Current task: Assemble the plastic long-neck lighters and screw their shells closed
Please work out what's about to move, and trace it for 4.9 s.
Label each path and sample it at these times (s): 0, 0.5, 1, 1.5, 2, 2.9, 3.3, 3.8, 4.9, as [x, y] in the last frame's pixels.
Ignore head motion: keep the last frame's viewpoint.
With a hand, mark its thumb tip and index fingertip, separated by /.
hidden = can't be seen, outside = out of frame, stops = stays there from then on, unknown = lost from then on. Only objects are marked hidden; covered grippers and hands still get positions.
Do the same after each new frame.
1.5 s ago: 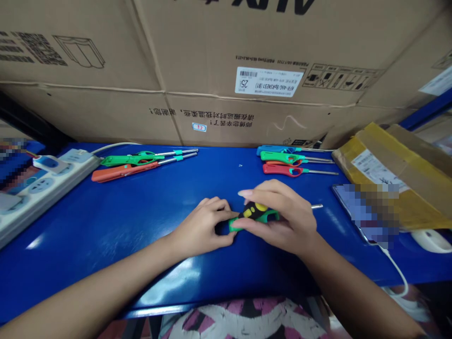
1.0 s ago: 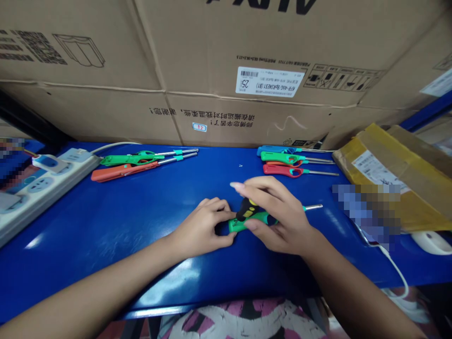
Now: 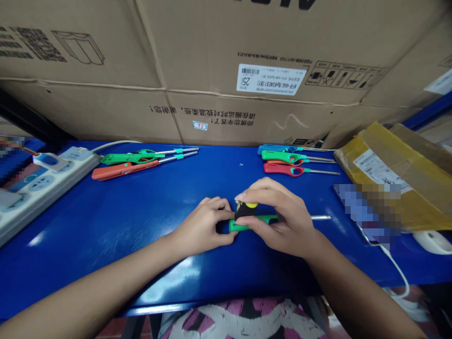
black and yellow screwdriver: [244, 209] [244, 208] [271, 193] [258, 185] stops
green long-neck lighter: [260, 221] [259, 220] [251, 218] [241, 213] [235, 197] [234, 213] [237, 208] [263, 187] [294, 163]
orange long-neck lighter: [133, 169] [133, 169] [133, 169] [133, 169] [133, 169] [133, 169] [133, 169] [133, 169] [95, 182]
green lighter cover half: [129, 156] [129, 156] [129, 156] [129, 156] [129, 156] [129, 156] [129, 156] [129, 156] [144, 163]
left hand: [235, 231]/[234, 228] [238, 231]/[239, 222] [241, 230]/[240, 210] [227, 222]/[230, 203] [222, 206]/[220, 194] [229, 209]/[215, 228] [234, 209]/[230, 216] [190, 181]/[189, 168] [167, 169]/[163, 165]
right hand: [239, 223]/[238, 203] [235, 220]/[234, 198] [258, 198]/[247, 183] [255, 188]/[242, 183] [276, 190]/[275, 202] [249, 223]/[249, 224] [244, 216]/[239, 205] [257, 194]/[253, 180] [276, 175]/[269, 164]

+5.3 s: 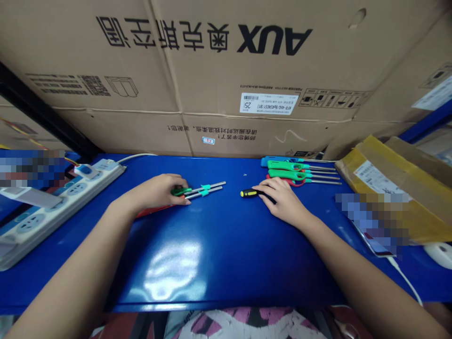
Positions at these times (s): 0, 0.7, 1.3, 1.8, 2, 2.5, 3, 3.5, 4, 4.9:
orange long-neck lighter: [150, 210] [221, 231] [212, 232] [212, 232] [217, 232] [168, 209] [143, 193] stops
green lighter cover half: [178, 190] [225, 213] [217, 198] [232, 207] [236, 205] [248, 192] [236, 197] stops
green lighter base half: hidden [218, 218] [217, 204] [229, 214] [231, 216] [246, 203] [239, 209] [241, 204] [241, 221] [239, 227]
metal lighter neck with wired igniter: [206, 187] [255, 216] [246, 206] [270, 205] [272, 205] [277, 204] [271, 211] [273, 213] [274, 215] [279, 205]
left hand: [191, 202]/[189, 194] [235, 225]/[236, 203] [219, 214]/[223, 194] [232, 221]/[235, 197] [226, 241]/[225, 220] [161, 213]/[170, 208] [216, 205]/[216, 197] [226, 206]/[228, 198] [229, 228]/[227, 220] [222, 227]/[232, 223]
right hand: [260, 196]/[252, 190] [252, 221]/[249, 213] [248, 222]/[248, 217] [248, 214]/[242, 206] [253, 209]/[251, 207] [269, 202]/[269, 203] [260, 219]/[261, 202] [264, 200]/[270, 210] [266, 222]/[268, 217] [273, 207]/[273, 208]

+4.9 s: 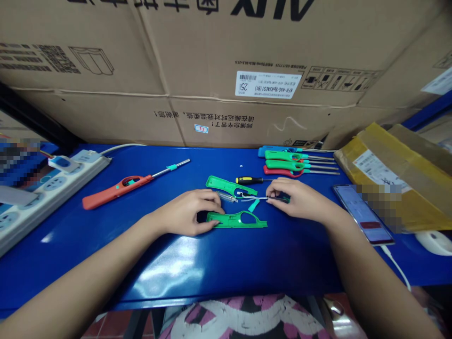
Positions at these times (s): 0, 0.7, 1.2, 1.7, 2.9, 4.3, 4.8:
metal lighter neck with wired igniter: [276, 198] [277, 198] [270, 199] [273, 199] [266, 204] [296, 199] [280, 198]
teal lighter trigger: [254, 205] [251, 207] [254, 195] [251, 199] [243, 210] [243, 210] [243, 201]
left hand: [217, 222]/[227, 217] [220, 200]/[223, 193] [218, 202]/[225, 196] [218, 203]/[219, 201] [221, 233]/[227, 219] [234, 220]/[247, 209] [242, 205]/[247, 203]
right hand: [270, 199]/[270, 200] [258, 209]/[254, 207] [262, 197]/[258, 196] [259, 200]/[259, 198] [261, 198]/[275, 205] [252, 199]/[252, 195] [262, 195]/[261, 196]

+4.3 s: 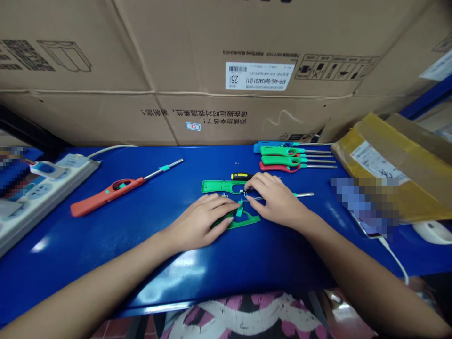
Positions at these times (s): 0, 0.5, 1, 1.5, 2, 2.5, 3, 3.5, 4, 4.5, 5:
metal lighter neck with wired igniter: [292, 196] [276, 195] [279, 192] [260, 198] [253, 211] [252, 212] [250, 213] [244, 215] [242, 218] [270, 218] [270, 216]
teal lighter trigger: [239, 209] [239, 199] [235, 198] stops
left hand: [230, 220]/[242, 208] [238, 204]/[243, 201] [234, 239]/[244, 207] [234, 227]/[239, 206] [228, 225]/[236, 208] [233, 227]/[238, 203] [233, 216]/[236, 214] [227, 222]/[235, 209] [228, 217]/[237, 208] [229, 217]/[237, 209] [227, 216]/[232, 213]
right hand: [248, 197]/[247, 193] [258, 193]/[257, 194] [268, 192]/[269, 193] [252, 200]/[256, 200] [249, 207]/[251, 209] [246, 211]/[244, 212] [242, 214]/[238, 212] [239, 213]/[236, 212] [238, 215]/[235, 216] [237, 215]/[237, 219] [234, 217]/[234, 212]

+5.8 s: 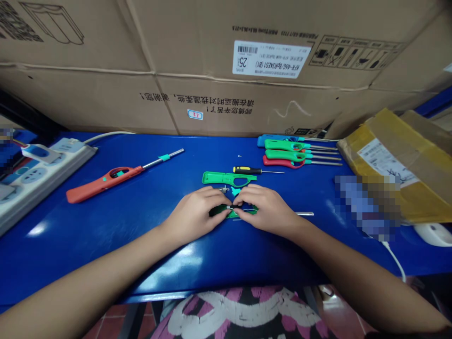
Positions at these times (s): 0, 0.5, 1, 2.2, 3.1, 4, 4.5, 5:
metal lighter neck with wired igniter: [275, 213] [247, 211] [253, 213] [256, 216] [264, 215] [266, 216] [259, 215] [257, 213]
teal lighter trigger: [235, 191] [235, 191] [237, 193] [251, 194] [247, 196] [249, 191] [245, 204] [243, 203]
left hand: [230, 211]/[233, 208] [233, 209]/[238, 205] [235, 209]/[238, 203] [233, 207]/[238, 204] [233, 206]/[238, 200] stops
right hand: [235, 208]/[235, 209] [237, 205]/[236, 204] [241, 193]/[240, 191] [254, 198]/[247, 193] [249, 204]/[245, 194] [247, 193]/[246, 192] [247, 210]/[245, 204] [244, 206]/[244, 201]

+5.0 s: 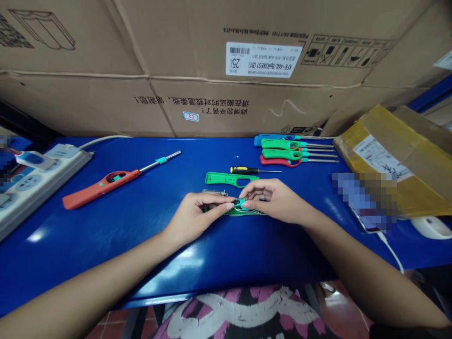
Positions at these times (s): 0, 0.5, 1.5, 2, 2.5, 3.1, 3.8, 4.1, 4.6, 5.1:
teal lighter trigger: [241, 203] [241, 206] [243, 200] [244, 204] [243, 205] [245, 207] [247, 208] stops
left hand: [232, 206]/[236, 201] [233, 207]/[238, 201] [232, 210]/[239, 194] [230, 216]/[239, 201] [229, 215]/[237, 199] [233, 218]/[240, 200] stops
right hand: [242, 206]/[241, 201] [241, 211]/[241, 203] [241, 202]/[241, 196] [244, 202]/[246, 200] [243, 201]/[244, 201] [247, 203]/[247, 205] stops

